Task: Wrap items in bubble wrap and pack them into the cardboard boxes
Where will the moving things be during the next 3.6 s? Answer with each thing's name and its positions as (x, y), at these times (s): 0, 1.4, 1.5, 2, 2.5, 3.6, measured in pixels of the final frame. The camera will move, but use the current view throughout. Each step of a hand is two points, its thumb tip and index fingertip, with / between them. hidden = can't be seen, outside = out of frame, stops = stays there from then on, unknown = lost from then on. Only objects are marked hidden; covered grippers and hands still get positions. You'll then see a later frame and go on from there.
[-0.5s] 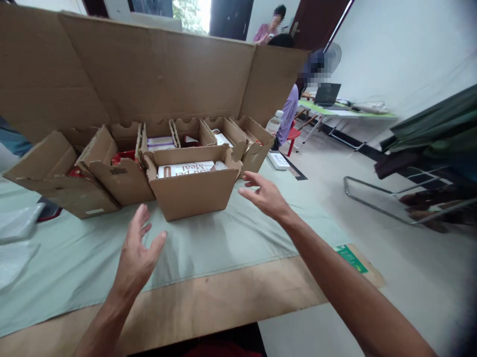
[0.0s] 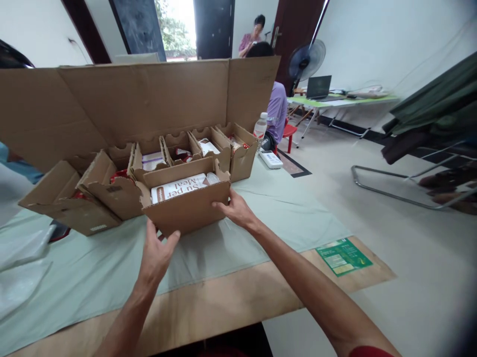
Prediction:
cardboard box with Super Meal carton: (185, 198) (198, 211) (186, 199) (209, 220) (206, 222) (288, 166)
small bubble wrap roll: (212, 178) (240, 192) (226, 178) (245, 212) (244, 210) hidden
left hand: (178, 226)/(163, 208) (172, 253)/(154, 229) (172, 247)/(148, 221) (181, 249)/(169, 227) (184, 252)/(172, 232) (204, 261)/(205, 242)
right hand: (214, 203)/(215, 188) (235, 227)/(240, 207) (229, 218)/(234, 199) (240, 246)/(245, 223) (246, 245)/(248, 188) (285, 175)/(323, 158)

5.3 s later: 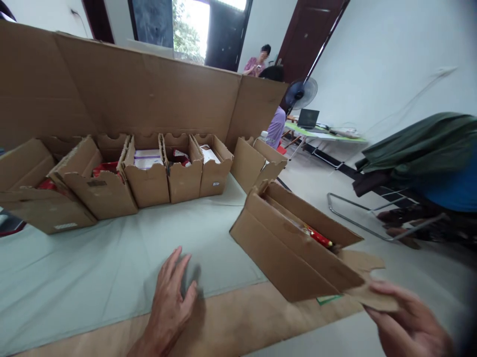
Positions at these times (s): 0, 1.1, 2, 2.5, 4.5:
left hand: (187, 279)/(191, 256) (129, 249)/(116, 222) outside outside outside

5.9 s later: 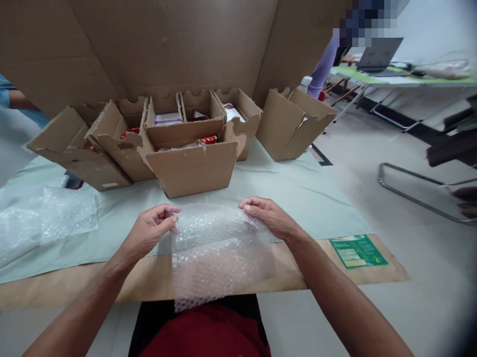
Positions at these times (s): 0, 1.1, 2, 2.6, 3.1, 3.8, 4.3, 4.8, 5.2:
bubble wrap sheet: (220, 253) (211, 243) (210, 231) (204, 227) (203, 226) (206, 229) (210, 236) (213, 243) (185, 253)
left hand: (179, 218)/(182, 215) (212, 271)/(210, 234) (174, 261)/(184, 256) (173, 227)/(174, 222) (172, 225)/(169, 213) (191, 251)/(195, 240) (184, 243)/(192, 245) (176, 237)/(191, 238) (165, 288)/(184, 260)
right hand: (242, 206)/(242, 211) (224, 246)/(222, 221) (254, 253)/(252, 247) (234, 218)/(234, 214) (231, 217)/(231, 209) (234, 230)/(231, 207) (239, 233)/(237, 213) (248, 250)/(234, 249) (201, 281)/(197, 286)

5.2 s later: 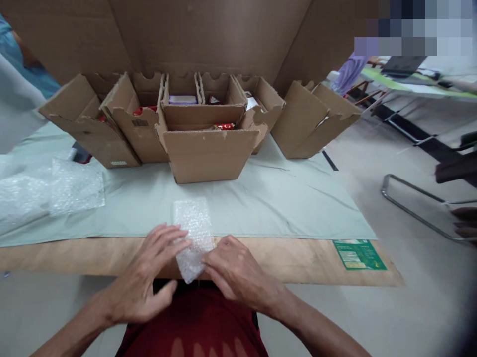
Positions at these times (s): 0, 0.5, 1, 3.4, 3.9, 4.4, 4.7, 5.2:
cardboard box with red and clear snack bag: (209, 146) (209, 146) (209, 146) (209, 146) (209, 146) (175, 130) (228, 182) (266, 203)
bubble wrap sheet: (194, 236) (188, 227) (187, 225) hidden hidden hidden (266, 186) hidden
left hand: (172, 267)/(193, 243) (174, 244)/(176, 231) (175, 234)/(178, 227) (170, 151)/(175, 130) (191, 151)/(182, 144) unknown
right hand: (208, 265)/(204, 268) (197, 261)/(193, 250) (197, 241)/(193, 231) unknown

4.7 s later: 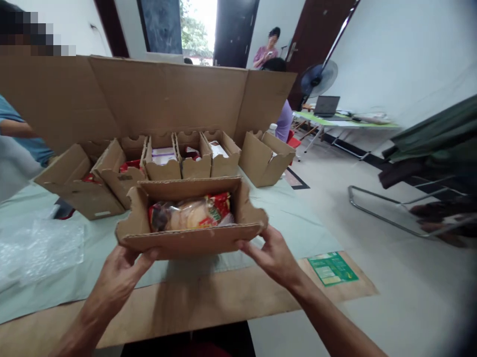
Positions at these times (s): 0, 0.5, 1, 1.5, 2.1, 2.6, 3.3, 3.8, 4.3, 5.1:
cardboard box with red and clear snack bag: (192, 222) (224, 234) (291, 202) (267, 178) (259, 172) (263, 166) (262, 160) (262, 160) (262, 160) (248, 161)
cardboard box with white carton: (221, 155) (221, 155) (221, 155) (221, 155) (221, 155) (224, 154) (233, 171) (245, 208) (204, 228) (156, 199)
left hand: (160, 239)/(156, 227) (185, 237)/(183, 223) (212, 240)/(207, 220) (209, 242)/(210, 225) (213, 216)/(219, 203) (229, 164)/(230, 160) (238, 179)/(239, 182) (249, 237)/(257, 224) (229, 300)/(207, 255) (178, 253)/(172, 235)
right hand: (239, 233)/(240, 220) (259, 270)/(263, 213) (298, 217)/(334, 201) (268, 192)/(301, 182) (252, 182)/(282, 176) (246, 201)/(257, 183) (245, 203)/(249, 185) (283, 224)/(280, 207) (240, 198)/(225, 204) (247, 188)/(246, 184)

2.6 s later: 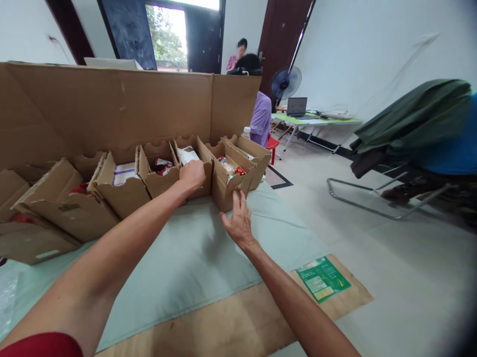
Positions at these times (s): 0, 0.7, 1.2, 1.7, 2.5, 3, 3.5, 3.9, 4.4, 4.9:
cardboard box with red and clear snack bag: (228, 176) (221, 171) (221, 171) (221, 171) (220, 169) stops
cardboard box with white carton: (193, 164) (201, 183) (216, 226) (167, 259) (106, 229) (106, 229) (121, 227) (126, 221) stops
bubble wrap sheet: (7, 297) (7, 297) (7, 297) (7, 297) (7, 297) (7, 297) (7, 297) (7, 297) outside (97, 304)
left hand: (199, 174)/(201, 169) (207, 192)/(209, 194) (205, 280)/(216, 257) (201, 354)/(169, 298) (141, 293)/(136, 268) (96, 296)/(90, 276) (100, 265)/(96, 246) (86, 278)/(79, 252) outside (141, 337)/(140, 297)
right hand: (223, 212)/(232, 191) (221, 216)/(224, 194) (258, 239)/(256, 218) (208, 215)/(195, 222) (224, 197)/(223, 192) (219, 208)/(216, 204) (172, 234)/(171, 221) (181, 232)/(184, 218) (182, 234)/(185, 230) (139, 321)/(134, 303)

